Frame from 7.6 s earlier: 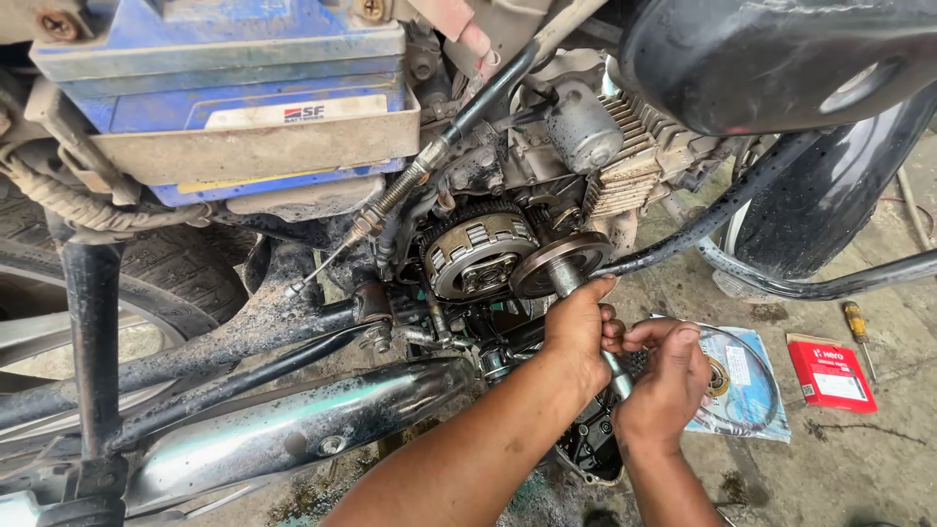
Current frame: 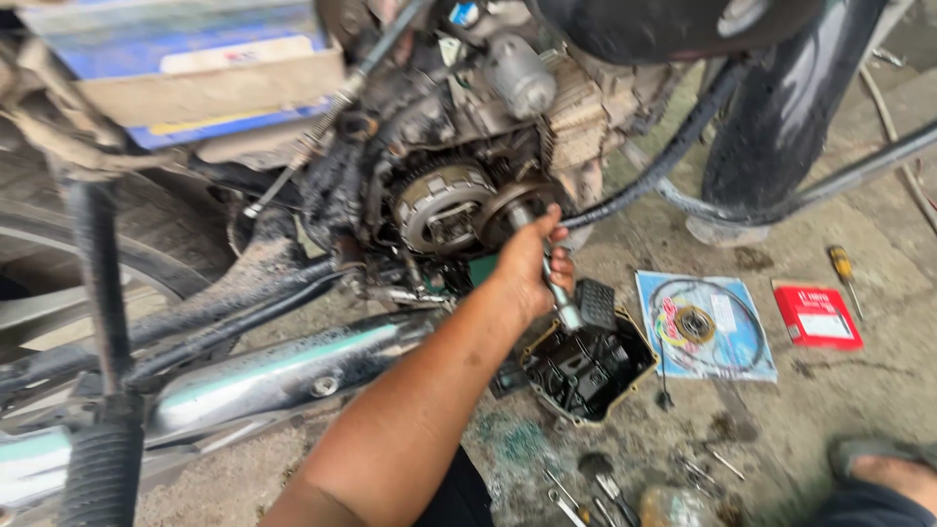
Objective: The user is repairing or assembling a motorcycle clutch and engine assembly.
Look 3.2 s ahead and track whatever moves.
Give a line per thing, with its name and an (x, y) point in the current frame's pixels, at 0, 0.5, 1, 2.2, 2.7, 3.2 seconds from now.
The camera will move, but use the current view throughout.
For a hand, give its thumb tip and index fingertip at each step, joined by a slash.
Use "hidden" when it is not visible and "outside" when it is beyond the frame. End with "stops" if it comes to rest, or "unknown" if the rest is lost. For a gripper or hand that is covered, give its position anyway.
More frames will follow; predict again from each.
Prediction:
steel socket with extension bar: (546, 274) (559, 275) (542, 274) (524, 277) (554, 282) (558, 282)
clear plastic bottle with green label: (676, 509) (691, 524) outside outside hidden hidden
left hand: (556, 210)/(561, 237) (564, 210)/(570, 240) (552, 211)/(558, 242) (534, 215)/(538, 248) (561, 220)/(566, 248) (560, 212)/(568, 245)

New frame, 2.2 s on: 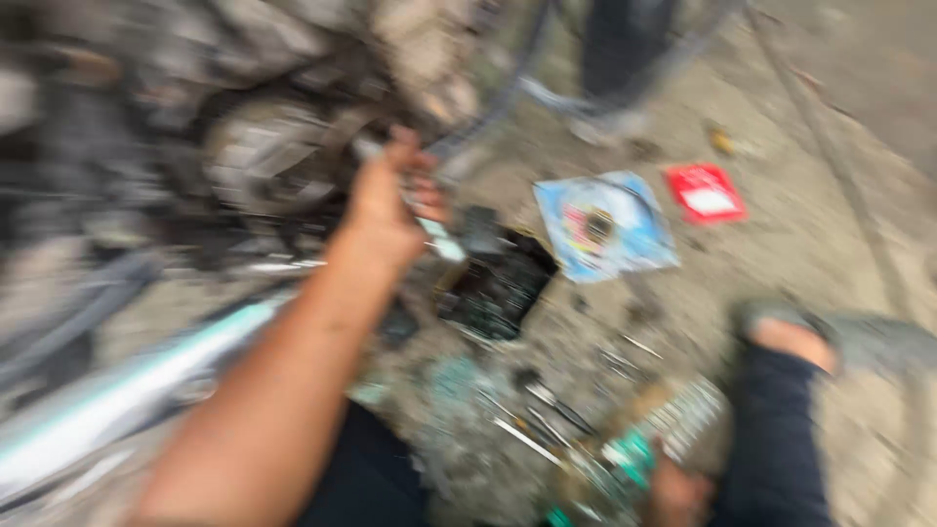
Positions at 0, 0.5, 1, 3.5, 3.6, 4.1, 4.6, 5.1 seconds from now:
steel socket with extension bar: (410, 202) (446, 200) (447, 200) (475, 194) (473, 192) (461, 187) stops
dark cloth rag: hidden hidden hidden (583, 304) (547, 232) (490, 234) (488, 265) (485, 268)
left hand: (403, 128)/(418, 165) (436, 129)/(451, 160) (430, 118)/(450, 156) (469, 124)/(461, 151) (466, 120)/(460, 148) (440, 120)/(476, 147) (369, 114)/(411, 121) (378, 123)/(432, 150)

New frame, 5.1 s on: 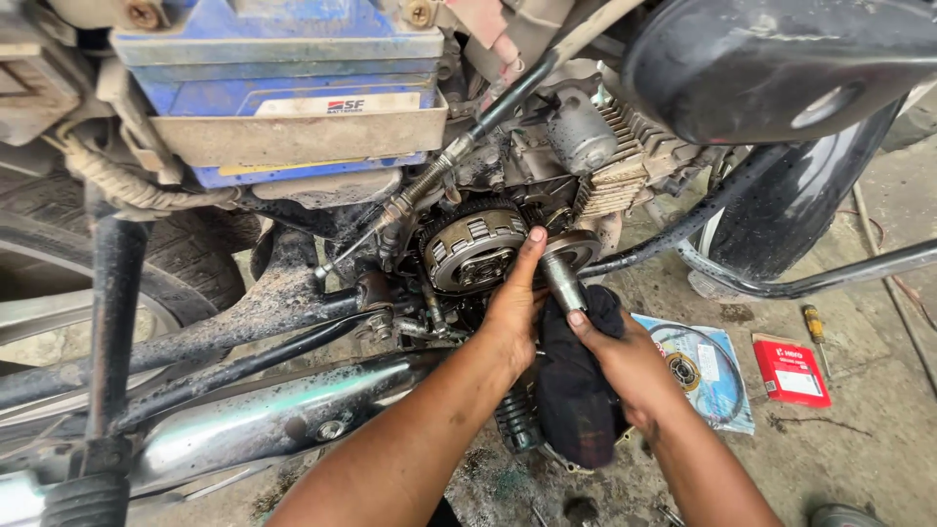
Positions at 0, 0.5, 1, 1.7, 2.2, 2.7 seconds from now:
steel socket with extension bar: (571, 300) (566, 293) (567, 292) (592, 351) outside outside
dark cloth rag: (577, 378) (578, 373) (578, 375) (587, 410) (824, 450) outside
left hand: (536, 237)/(544, 259) (536, 234)/(547, 253) (532, 238)/(538, 257) (615, 291)/(605, 298) (845, 508)/(858, 430) outside
right hand: (574, 318)/(570, 310) (545, 306)/(550, 304) (551, 312)/(552, 316) (645, 388)/(642, 362) (782, 472)/(787, 425) outside

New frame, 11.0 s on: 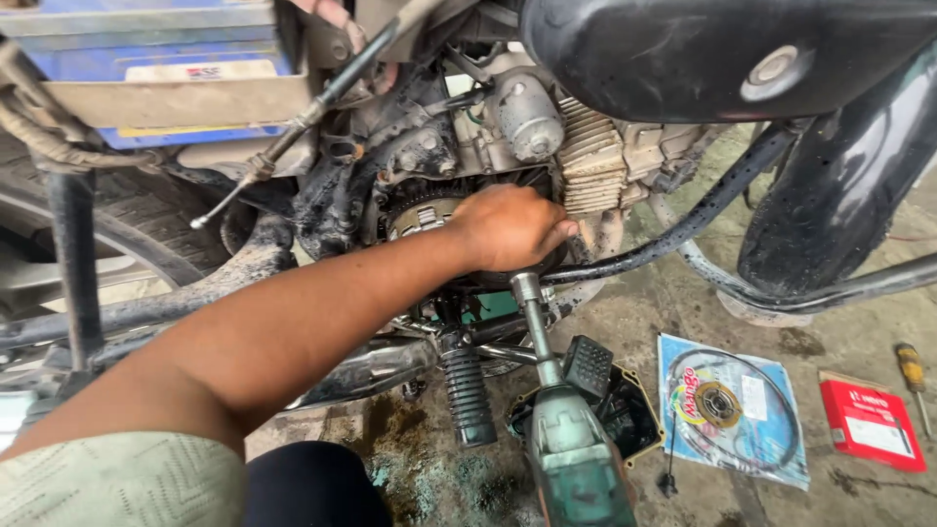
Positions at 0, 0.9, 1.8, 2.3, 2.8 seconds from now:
steel socket with extension bar: (536, 325) (517, 328) (583, 404) (586, 440) (621, 505)
teal cordless impact wrench: (577, 461) (554, 492) outside outside (797, 510)
left hand: (574, 230)/(547, 238) (499, 297)/(530, 312) (575, 372)/(609, 398) (591, 408)/(615, 440) (633, 518)/(608, 521)
right hand: outside/(548, 480) (515, 482)/(562, 429) outside outside/(733, 519) outside/(748, 478)

